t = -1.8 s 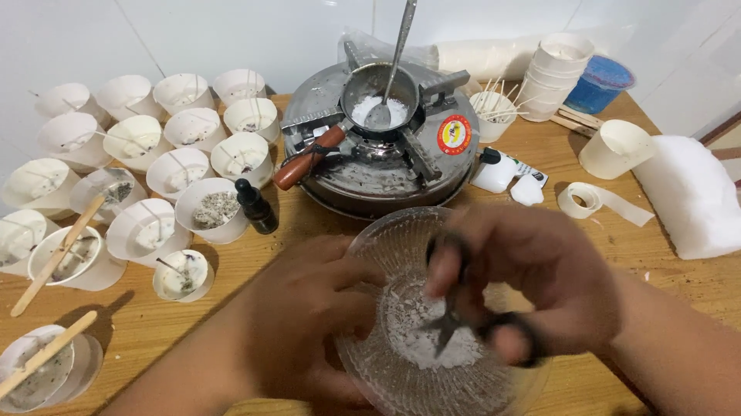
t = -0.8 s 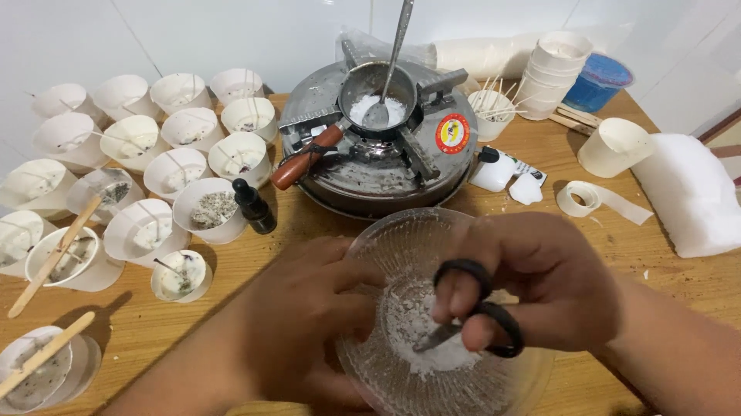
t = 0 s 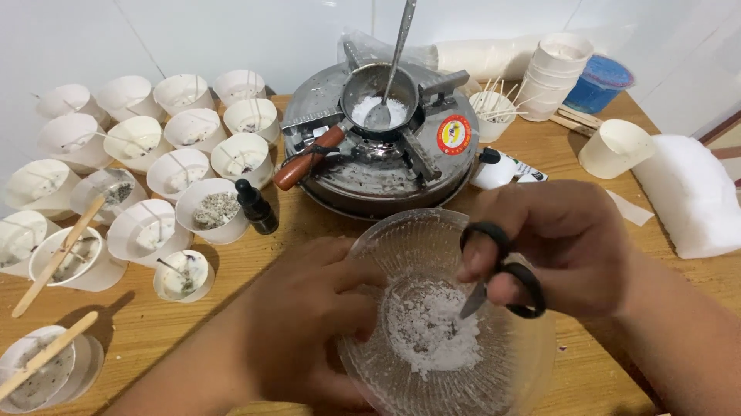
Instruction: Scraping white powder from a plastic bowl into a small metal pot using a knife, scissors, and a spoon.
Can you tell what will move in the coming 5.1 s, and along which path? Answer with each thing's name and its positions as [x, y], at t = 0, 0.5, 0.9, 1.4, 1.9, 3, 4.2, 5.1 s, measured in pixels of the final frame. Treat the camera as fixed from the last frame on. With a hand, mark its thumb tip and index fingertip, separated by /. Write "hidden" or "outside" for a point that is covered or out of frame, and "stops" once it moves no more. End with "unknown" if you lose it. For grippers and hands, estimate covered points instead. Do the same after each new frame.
clear ribbed plastic bowl: [440, 319] [435, 312] [437, 308] [442, 307] [442, 307] [433, 316] [551, 190] [458, 177]
black-handled scissors: [489, 281] [556, 234] [660, 152] [520, 200] [527, 233] stops
small metal pot with wooden handle: [380, 102] [380, 102] [380, 102] [380, 102] [384, 98] [383, 103] [481, 378] [469, 370]
metal spoon: [395, 64] [395, 64] [395, 64] [395, 64] [395, 64] [393, 60] [538, 353] [507, 348]
left hand: [390, 408]/[358, 339] [383, 375]/[353, 344] [362, 366]/[352, 342] [313, 240]/[315, 221] [313, 196]/[299, 140] [330, 189]/[341, 146] [294, 326]/[349, 293] [347, 382]/[374, 336]
right hand: [508, 290]/[487, 264] [541, 213]/[525, 196] [616, 92]/[583, 115] [495, 200]/[520, 197] [495, 191]/[533, 200] [460, 237]/[454, 254] [584, 123]/[566, 153] [528, 121]/[509, 137]

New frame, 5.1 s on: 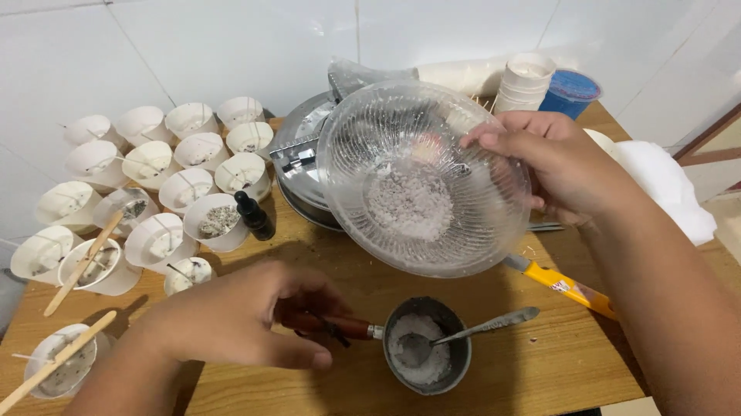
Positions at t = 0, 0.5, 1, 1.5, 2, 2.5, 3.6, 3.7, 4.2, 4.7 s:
clear ribbed plastic bowl: [419, 185] [373, 212] [346, 207] [308, 175] [303, 169] [336, 193] [331, 207] [329, 210] [318, 198] [293, 199]
small metal pot with wooden handle: [426, 346] [414, 345] [414, 345] [414, 345] [414, 345] [414, 345] [388, 337] [387, 335] [388, 323] [384, 314]
metal spoon: [469, 332] [469, 332] [469, 332] [469, 332] [419, 296] [409, 321] [417, 303] [416, 301] [419, 298] [410, 285]
left hand: [327, 361]/[354, 324] [253, 222]/[311, 177] [235, 226]/[293, 178] [181, 208]/[248, 161] [165, 204]/[246, 152] [184, 212]/[256, 172] [220, 194]/[300, 179] [209, 194]/[301, 170] [253, 227]/[269, 178] [232, 221]/[253, 144]
right hand: [480, 136]/[467, 149] [453, 162]/[439, 165] [490, 122]/[446, 153] [561, 372]/[479, 295] [453, 256]/[438, 273] [463, 312]/[434, 317] [459, 285]/[444, 310] [462, 290]/[441, 305] [471, 290]/[445, 305] [458, 288]/[436, 291]

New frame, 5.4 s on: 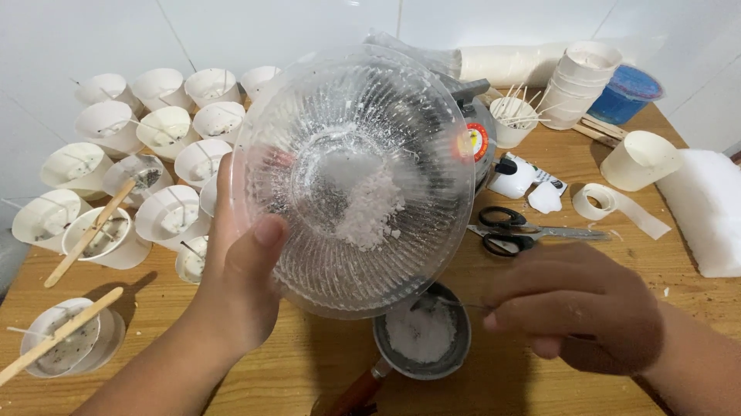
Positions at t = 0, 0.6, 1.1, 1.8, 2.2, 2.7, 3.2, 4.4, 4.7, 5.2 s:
clear ribbed plastic bowl: [350, 181] [356, 186] [365, 191] [377, 233] [371, 230] [349, 202] [298, 171] [379, 226] [375, 220] [379, 229]
small metal pot with wooden handle: [423, 330] [438, 314] [438, 332] stops
metal spoon: [463, 305] [486, 296] [481, 308] [491, 221] [479, 244] [511, 232] [516, 259] [480, 205] [476, 203] [462, 242]
left hand: [272, 217]/[288, 125] [276, 224]/[286, 127] [286, 239]/[295, 143] [295, 251]/[328, 162] [284, 227]/[320, 166] [259, 225]/[288, 157] [200, 207]/[218, 136] [281, 240]/[315, 160] [265, 226]/[309, 155] [279, 231]/[317, 165]
right hand: [545, 348]/[494, 324] [536, 359]/[500, 315] [581, 351]/[525, 327] [542, 223]/[521, 223] [508, 231]/[490, 241] [568, 208]/[544, 225] [574, 232]/[548, 258] [539, 229]/[507, 220] [533, 232]/[500, 219] [523, 249]/[486, 235]

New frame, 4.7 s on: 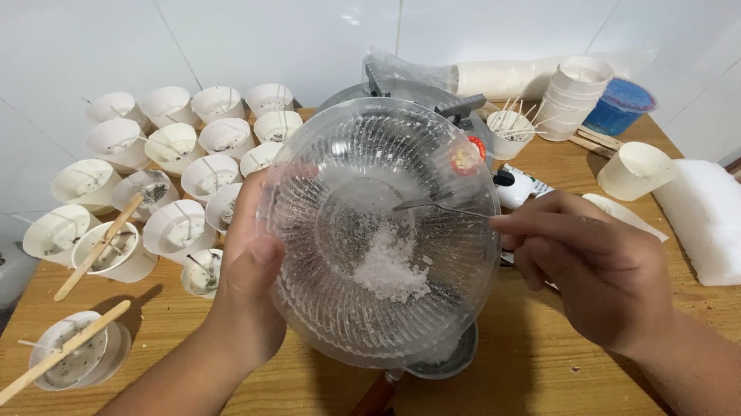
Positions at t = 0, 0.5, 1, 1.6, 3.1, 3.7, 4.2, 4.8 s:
clear ribbed plastic bowl: [374, 231] [378, 240] [375, 239] [345, 210] [343, 211] [359, 225] [363, 220] [320, 191]
metal spoon: [472, 214] [460, 252] [473, 277] [501, 245] [531, 237] [483, 249] [462, 266] [508, 259]
left hand: [271, 238]/[311, 169] [283, 244]/[319, 179] [283, 240]/[317, 179] [240, 229]/[278, 169] [252, 242]/[272, 175] [271, 250]/[293, 185] [285, 228]/[300, 186] [241, 213]/[251, 166]
right hand: [529, 242]/[497, 229] [519, 258]/[484, 244] [511, 263]/[488, 273] [574, 223]/[540, 244] [633, 236]/[584, 242] [546, 245]/[507, 255] [515, 245]/[493, 269] [584, 213]/[550, 253]

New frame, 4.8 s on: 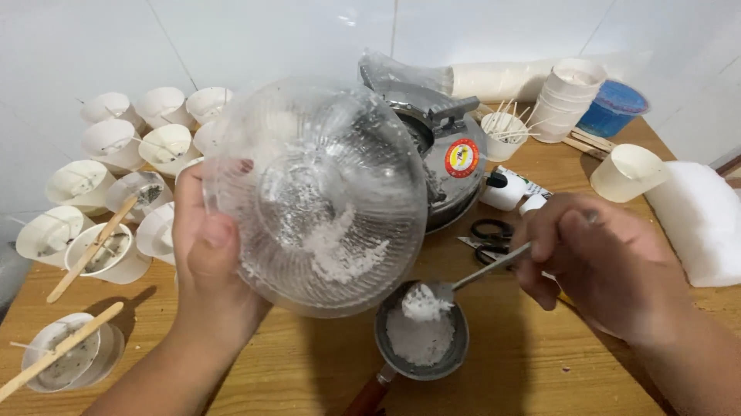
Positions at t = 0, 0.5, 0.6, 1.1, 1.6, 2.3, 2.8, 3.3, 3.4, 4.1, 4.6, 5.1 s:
clear ribbed plastic bowl: [310, 196] [329, 208] [340, 215] [368, 241] [371, 245] [379, 252] [394, 256] [408, 261] [406, 258] [404, 257] [409, 264] [399, 260]
metal spoon: [498, 263] [505, 275] [503, 249] [435, 262] [451, 243] [455, 231] [448, 234] [447, 253] [427, 293] [445, 241] [439, 278] [442, 279]
left hand: [229, 221]/[242, 171] [239, 236]/[258, 167] [249, 247]/[267, 171] [281, 288]/[301, 198] [289, 296]/[307, 203] [285, 298]/[314, 194] [305, 308]/[329, 191] [327, 324]/[345, 184] [327, 315]/[343, 186] [311, 326]/[339, 181] [314, 346]/[341, 183] [301, 343]/[334, 184]
right hand: [572, 219]/[540, 258] [642, 271]/[563, 288] [622, 266]/[554, 261] [524, 301]/[470, 279] [537, 290]/[480, 264] [544, 282]/[483, 250] [507, 284]/[482, 240] [493, 292]/[473, 260] [490, 326]/[457, 296] [498, 287]/[476, 253] [481, 279]/[477, 269] [486, 287]/[478, 282]

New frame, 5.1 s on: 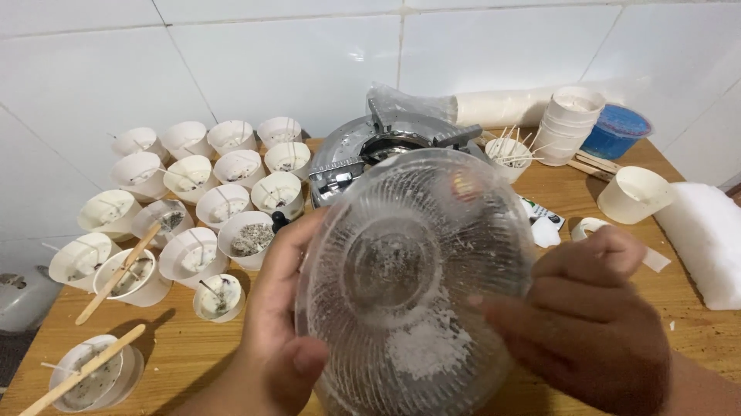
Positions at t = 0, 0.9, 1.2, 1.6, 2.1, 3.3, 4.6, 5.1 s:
clear ribbed plastic bowl: [405, 282] [396, 274] [394, 273] [386, 269] [407, 285] [392, 271] [359, 249] [366, 251]
metal spoon: [449, 300] [439, 306] [450, 270] [447, 292] [433, 329] [469, 287] [481, 286] [473, 288]
left hand: [317, 357]/[345, 211] [315, 338]/[340, 206] [316, 344]/[336, 207] [297, 332]/[323, 204] [329, 341]/[347, 215] [322, 345]/[329, 208] [294, 286]/[290, 198] [313, 279]/[305, 203]
right hand: [492, 309]/[485, 303] [497, 318]/[469, 299] [498, 300]/[478, 272] [501, 312]/[475, 296] [476, 342]/[464, 342] [536, 347]/[494, 310] [510, 284]/[480, 301] [500, 277]/[481, 289]

